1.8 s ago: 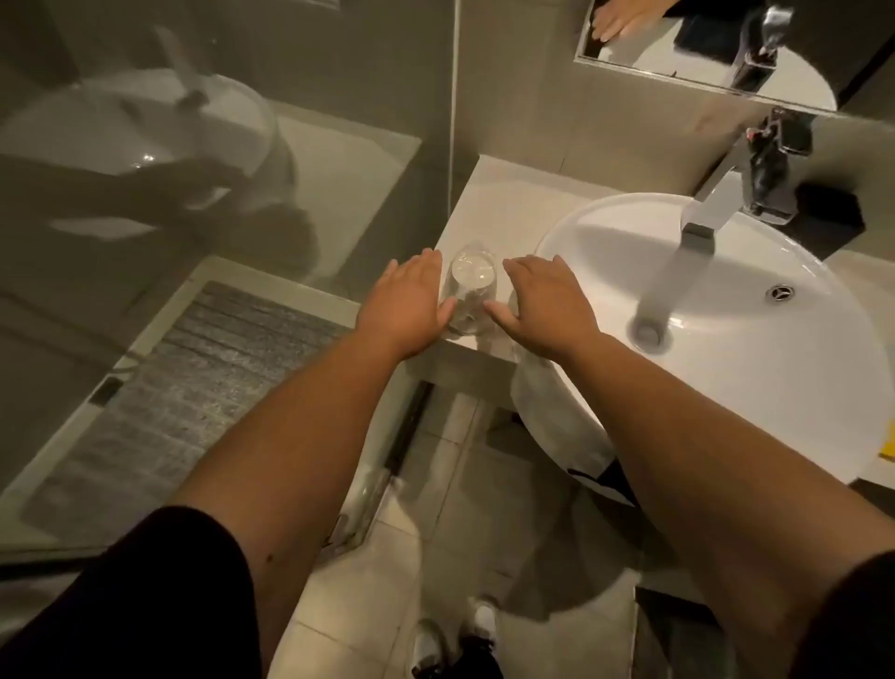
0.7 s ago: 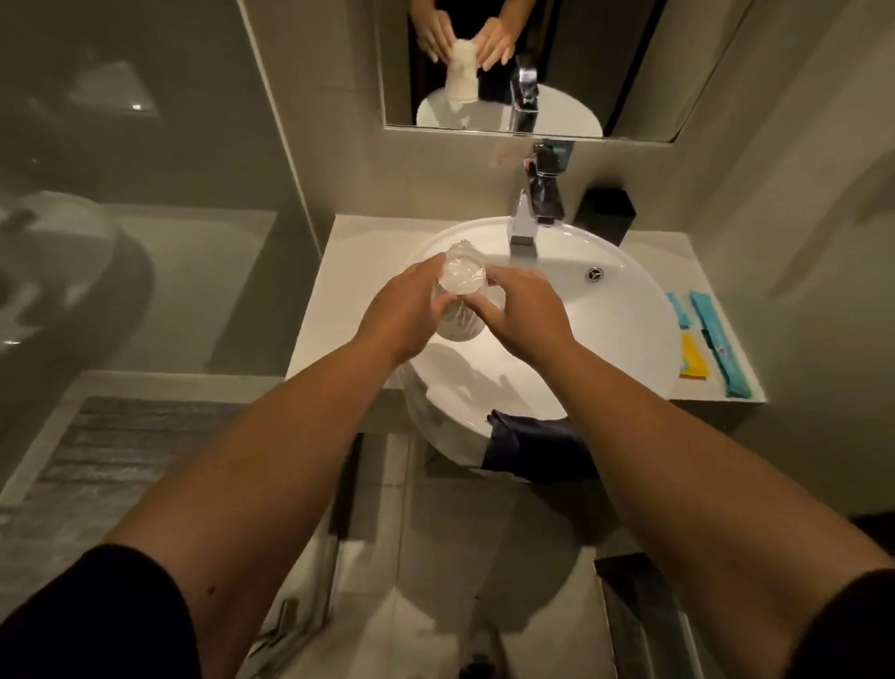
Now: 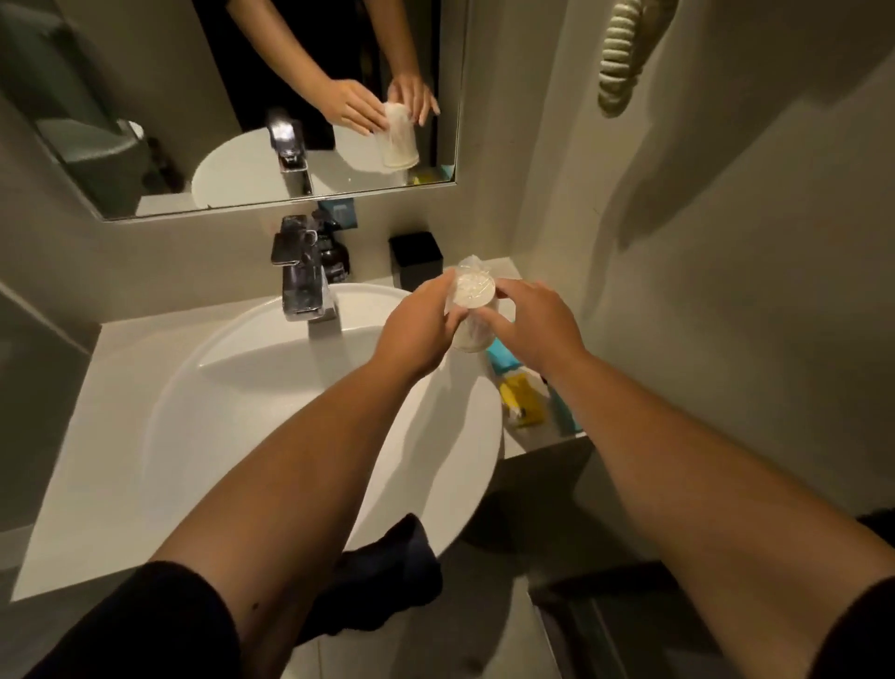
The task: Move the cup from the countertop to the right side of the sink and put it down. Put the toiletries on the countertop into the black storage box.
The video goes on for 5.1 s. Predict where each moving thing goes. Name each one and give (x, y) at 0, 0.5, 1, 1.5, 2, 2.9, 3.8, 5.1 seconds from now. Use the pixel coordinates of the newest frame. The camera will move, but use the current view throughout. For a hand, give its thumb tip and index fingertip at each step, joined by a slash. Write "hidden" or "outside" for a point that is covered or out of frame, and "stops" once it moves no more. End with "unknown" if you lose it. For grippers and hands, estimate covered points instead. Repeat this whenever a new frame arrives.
plastic-wrapped white cup: (473, 304) (494, 266) (493, 255) (492, 247) (485, 243) stops
small blue sachet: (502, 357) (502, 357) (502, 357) (502, 357) (494, 346) (514, 404) (421, 229) (415, 259)
small yellow sachet: (522, 399) (522, 399) (522, 399) (522, 399) (522, 399) (522, 399) (427, 207) (416, 248)
left hand: (470, 304)/(466, 274) (490, 266)/(484, 245) (485, 263)/(485, 246) (485, 261)/(483, 236) (457, 306)/(446, 321) (455, 309)/(441, 320) stops
right hand: (474, 306)/(485, 288) (495, 269)/(506, 255) (493, 265)/(500, 251) (493, 263)/(500, 251) (506, 324)/(514, 334) (518, 382)/(528, 384) (428, 214)/(427, 217) (470, 222)/(465, 232)

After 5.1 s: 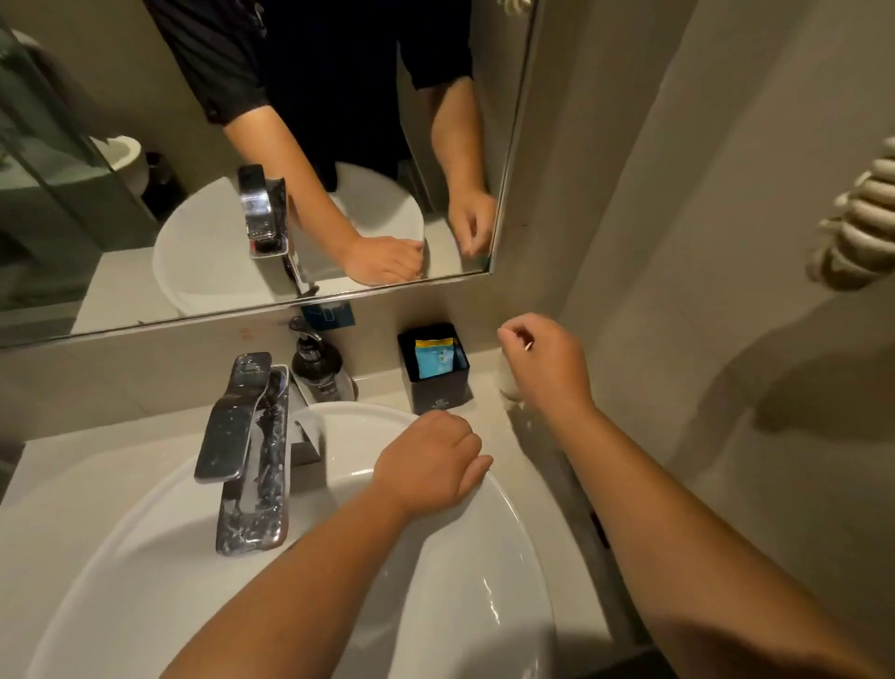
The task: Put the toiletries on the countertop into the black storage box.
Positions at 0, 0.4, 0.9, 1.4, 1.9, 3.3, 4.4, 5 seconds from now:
long teal toiletry packet: hidden (612, 504) (631, 546) (479, 273) (430, 322) stops
long white toiletry packet: hidden hidden (620, 470) hidden hidden (600, 508) (450, 326) (451, 322)
left hand: (486, 450)/(465, 452) (488, 453)/(466, 461) (491, 455)/(468, 461) (488, 454)/(466, 456) (487, 453)/(461, 457) (490, 456)/(464, 463) (490, 450)/(466, 458) (475, 449)/(464, 433)
right hand: (510, 332)/(502, 345) (628, 534)/(626, 521) (623, 524)/(628, 534) (479, 295)/(482, 304) (443, 342)/(454, 358) (615, 508)/(608, 508) (451, 354)/(457, 361) (502, 385)/(507, 367)

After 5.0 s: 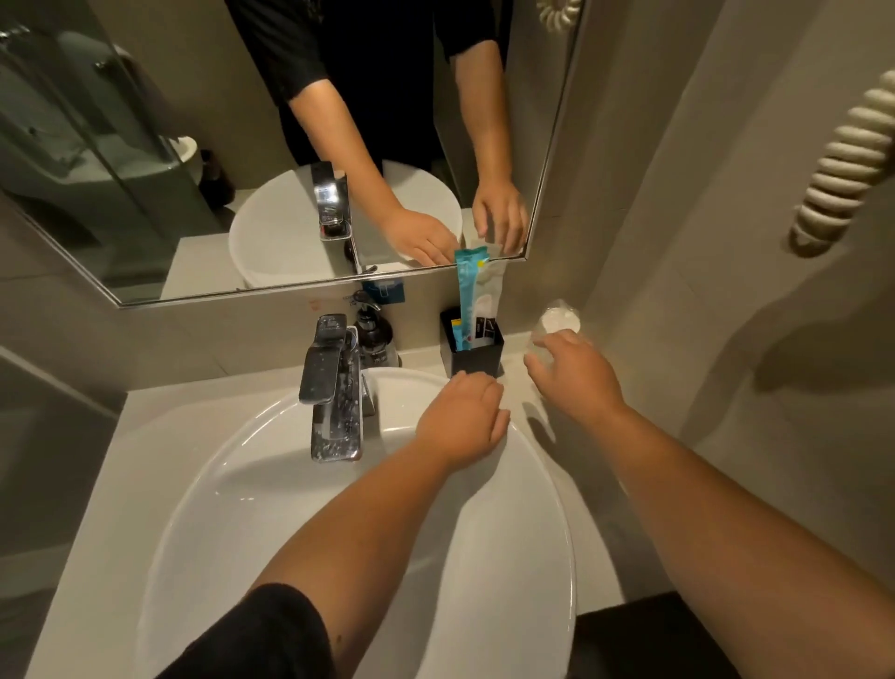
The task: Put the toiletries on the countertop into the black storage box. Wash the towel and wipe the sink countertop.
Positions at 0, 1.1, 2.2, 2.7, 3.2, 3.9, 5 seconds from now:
dark navy towel: hidden outside outside outside outside (78, 532) (133, 474)
left hand: (506, 407)/(497, 396) outside outside outside outside (37, 552)/(56, 526) (120, 498)/(145, 454)
right hand: (532, 354)/(536, 341) outside/(462, 612) outside outside outside (226, 481)/(234, 454) (255, 484)/(253, 423)

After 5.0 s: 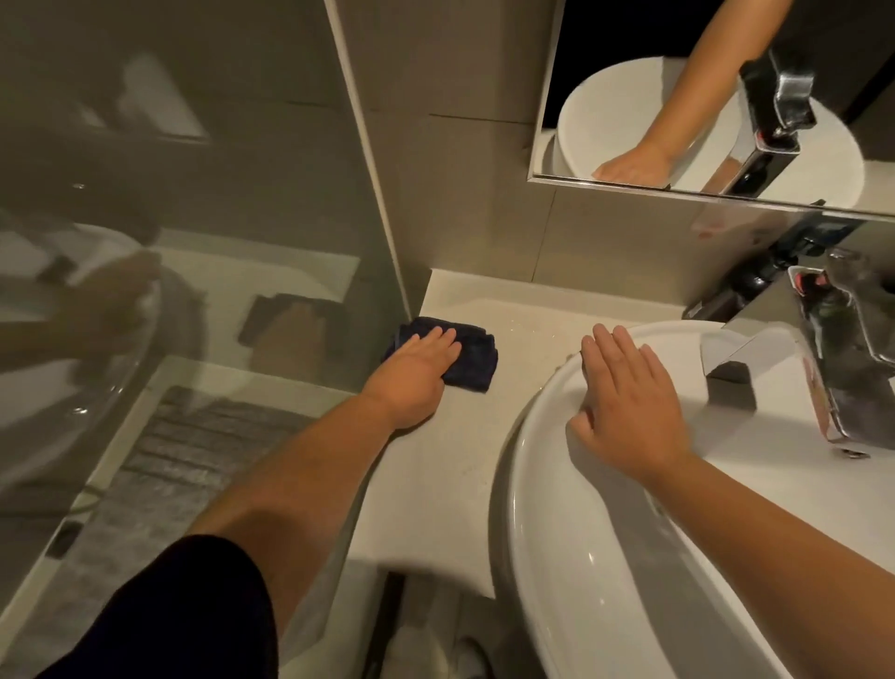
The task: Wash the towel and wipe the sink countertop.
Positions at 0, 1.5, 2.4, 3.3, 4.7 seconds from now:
dark navy towel: (450, 353) (438, 302) (448, 474) outside (464, 430)
left hand: (434, 371)/(456, 336) (432, 315)/(445, 308) (448, 505)/(480, 461) (429, 653)/(455, 644) (464, 460)/(504, 427)
right hand: (589, 410)/(591, 344) (592, 425)/(590, 348) (588, 419)/(591, 342) (587, 431)/(590, 344) (592, 423)/(591, 345)

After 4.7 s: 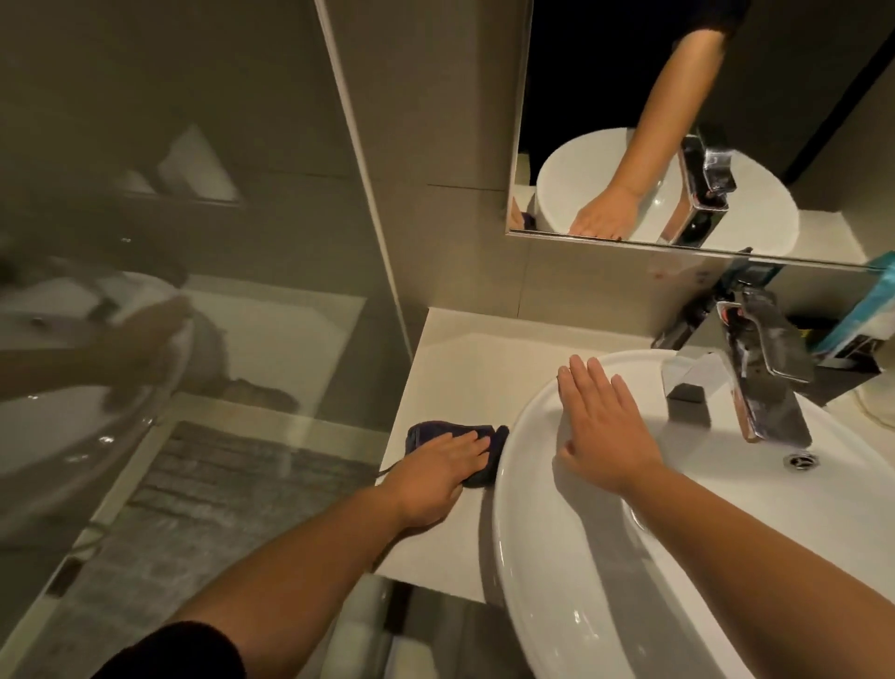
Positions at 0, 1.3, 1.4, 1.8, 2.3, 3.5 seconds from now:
dark navy towel: (456, 448) outside outside outside outside outside
left hand: (456, 476)/(492, 445) outside/(666, 633) outside/(670, 602) outside outside outside
right hand: (570, 440)/(566, 371) (700, 604)/(677, 596) (758, 624)/(735, 618) outside outside outside

